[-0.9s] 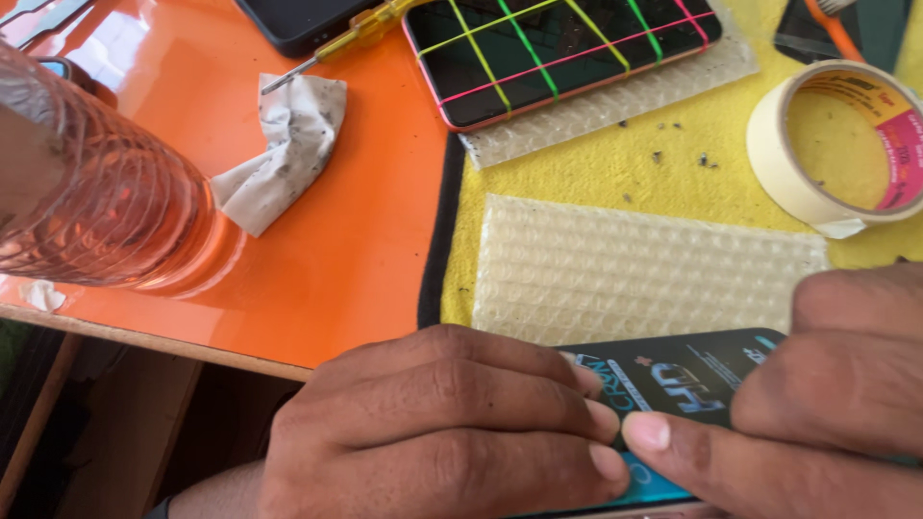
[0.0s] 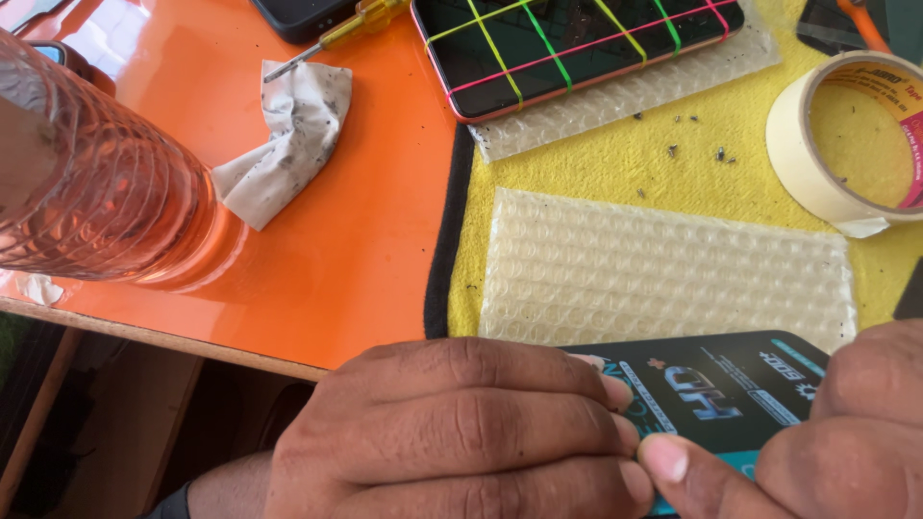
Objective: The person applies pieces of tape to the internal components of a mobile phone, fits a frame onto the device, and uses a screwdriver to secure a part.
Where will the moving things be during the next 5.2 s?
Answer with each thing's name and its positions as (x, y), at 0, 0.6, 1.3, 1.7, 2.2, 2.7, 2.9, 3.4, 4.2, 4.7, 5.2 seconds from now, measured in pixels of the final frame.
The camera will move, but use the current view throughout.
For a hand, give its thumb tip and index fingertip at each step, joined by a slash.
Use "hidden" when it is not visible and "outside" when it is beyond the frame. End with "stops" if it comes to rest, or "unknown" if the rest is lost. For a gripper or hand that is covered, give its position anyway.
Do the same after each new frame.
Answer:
silver-framed phone with printed screen film: (649, 425) (639, 424) (649, 427) (658, 431) (669, 400) (810, 369) (838, 400) hidden hidden hidden outside
red screwdriver: hidden hidden hidden hidden outside (848, 141) (809, 189) outside hidden hidden hidden
left hand: (625, 488)/(637, 462) (607, 497)/(624, 470) (589, 491)/(613, 421) (576, 504)/(608, 426) (649, 485)/(603, 330) outside/(604, 146) unknown
right hand: (674, 463)/(736, 488) outside/(630, 483) (727, 514)/(690, 424) (726, 511)/(692, 424) (754, 416)/(735, 342) (840, 222)/(743, 227) (790, 255)/(695, 272) outside/(871, 129) unknown

